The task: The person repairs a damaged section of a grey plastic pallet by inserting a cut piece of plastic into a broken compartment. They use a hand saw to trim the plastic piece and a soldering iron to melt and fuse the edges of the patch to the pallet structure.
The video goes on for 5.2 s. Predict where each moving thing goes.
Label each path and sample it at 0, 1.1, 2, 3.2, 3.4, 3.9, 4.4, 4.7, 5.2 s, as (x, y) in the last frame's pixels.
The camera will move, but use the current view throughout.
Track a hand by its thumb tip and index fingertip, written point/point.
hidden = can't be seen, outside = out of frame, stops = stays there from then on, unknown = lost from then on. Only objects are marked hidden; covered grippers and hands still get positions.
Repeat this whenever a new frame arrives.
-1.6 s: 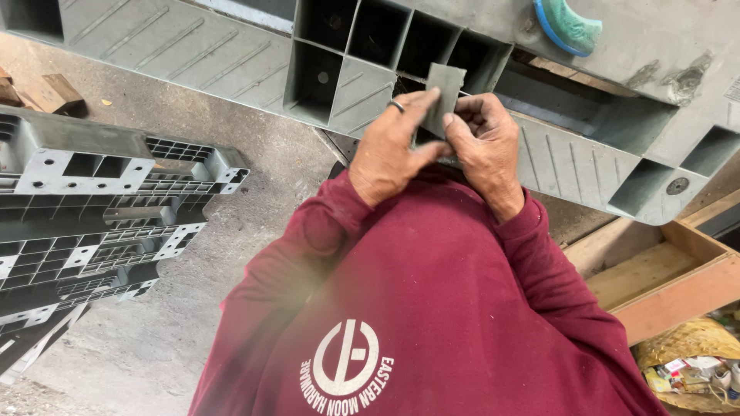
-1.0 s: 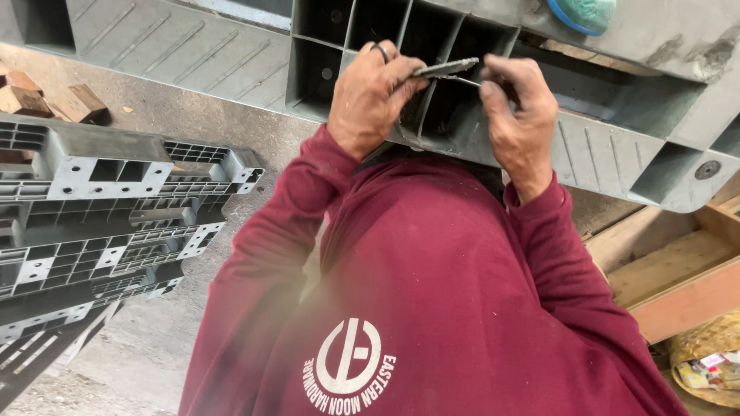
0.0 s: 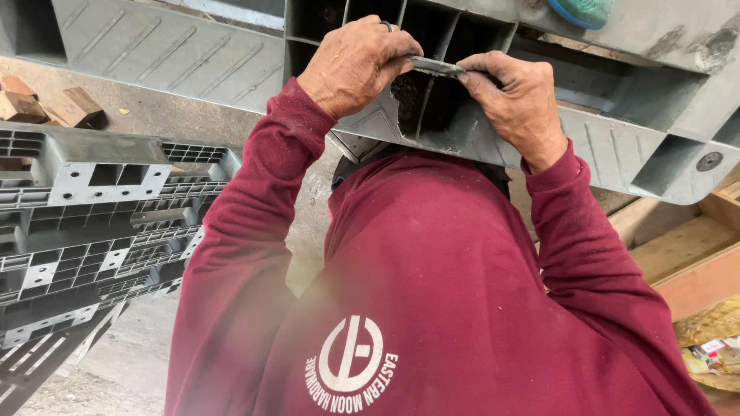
small grey plastic patch: (436, 66) (429, 59) (425, 62) outside outside outside outside hidden hidden
left hand: (412, 64)/(414, 54) (376, 28)/outside (381, 27)/(395, 7) outside outside outside unknown
right hand: (464, 75)/(461, 64) (455, 68)/(456, 63) (450, 72)/(452, 59) outside outside outside outside unknown

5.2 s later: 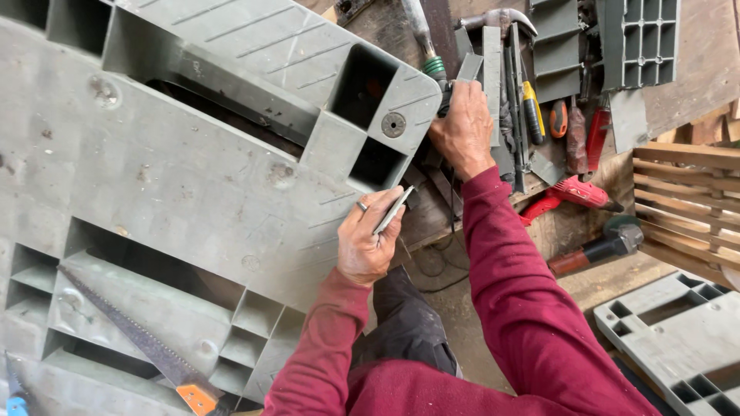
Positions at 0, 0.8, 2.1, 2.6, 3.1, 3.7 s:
small grey plastic patch: (393, 210) (273, 364) outside outside outside outside
soldering iron with green and black handle: (431, 58) (360, 370) outside outside outside outside
left hand: (400, 207)/(398, 187) (275, 373)/(298, 356) outside outside outside outside
right hand: (430, 109)/(453, 91) (356, 405)/(367, 362) outside outside outside outside

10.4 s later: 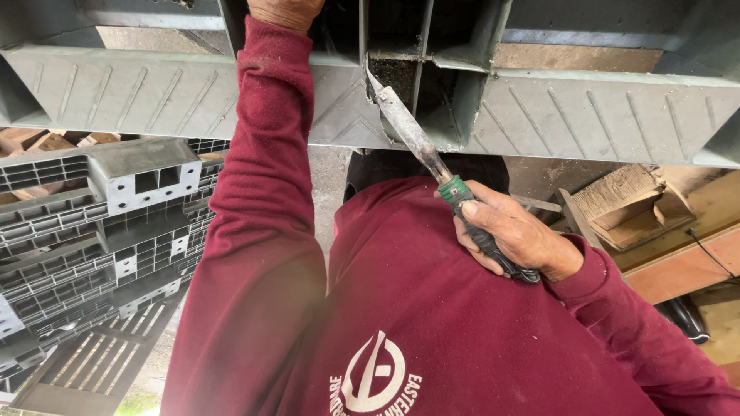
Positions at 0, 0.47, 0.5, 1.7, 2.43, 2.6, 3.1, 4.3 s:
soldering iron with green and black handle: (438, 168) (447, 167) (447, 167) (449, 160) (447, 162) (446, 155) (447, 165) (445, 161)
right hand: (470, 203)/(441, 195) (478, 201)/(449, 192) (480, 200)/(450, 192) (481, 194)/(461, 199) (480, 194)/(448, 186) (475, 188)/(447, 183) (478, 197)/(449, 192) (474, 191)/(447, 186)

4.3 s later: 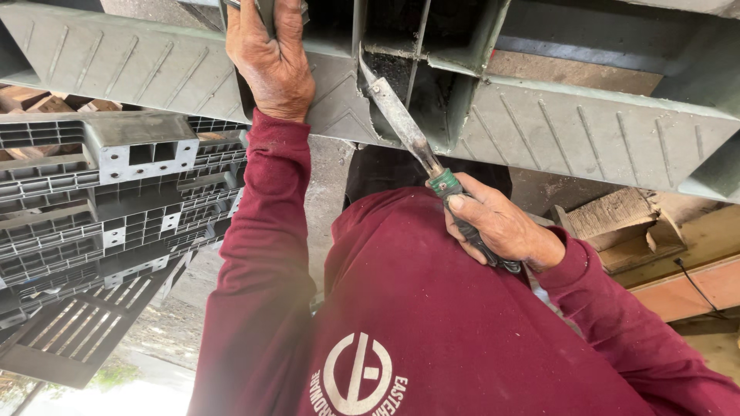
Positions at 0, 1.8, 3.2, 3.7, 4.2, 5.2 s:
soldering iron with green and black handle: (430, 163) (400, 174) (457, 183) (464, 176) (464, 176) (452, 196)
left hand: outside (324, 2)/outside (324, 1)/outside (324, 9)/outside unknown
right hand: (454, 196)/(430, 189) (405, 234)/(419, 185) (471, 243)/(483, 191) (482, 237)/(493, 182) (482, 233)/(494, 176) (458, 254)/(479, 205)

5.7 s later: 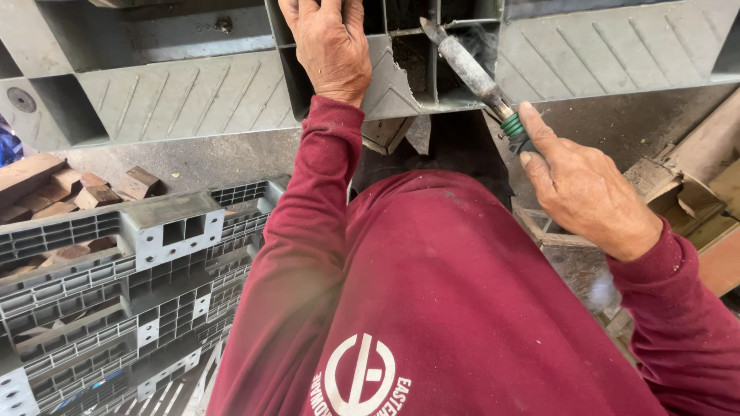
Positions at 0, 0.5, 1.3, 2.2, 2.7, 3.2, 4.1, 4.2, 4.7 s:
small grey plastic patch: hidden hidden hidden (384, 4) (383, 1) outside outside outside outside
soldering iron with green and black handle: (499, 107) (502, 94) (507, 110) (442, 140) (445, 139) (468, 135) (453, 134) (439, 141) (418, 137)
right hand: (528, 157)/(530, 99) (537, 143)/(528, 85) (527, 167)/(531, 110) (440, 194)/(461, 152) (445, 194)/(466, 152) (468, 193)/(489, 143) (447, 189)/(471, 147) (436, 199)/(456, 164) (408, 190)/(427, 157)

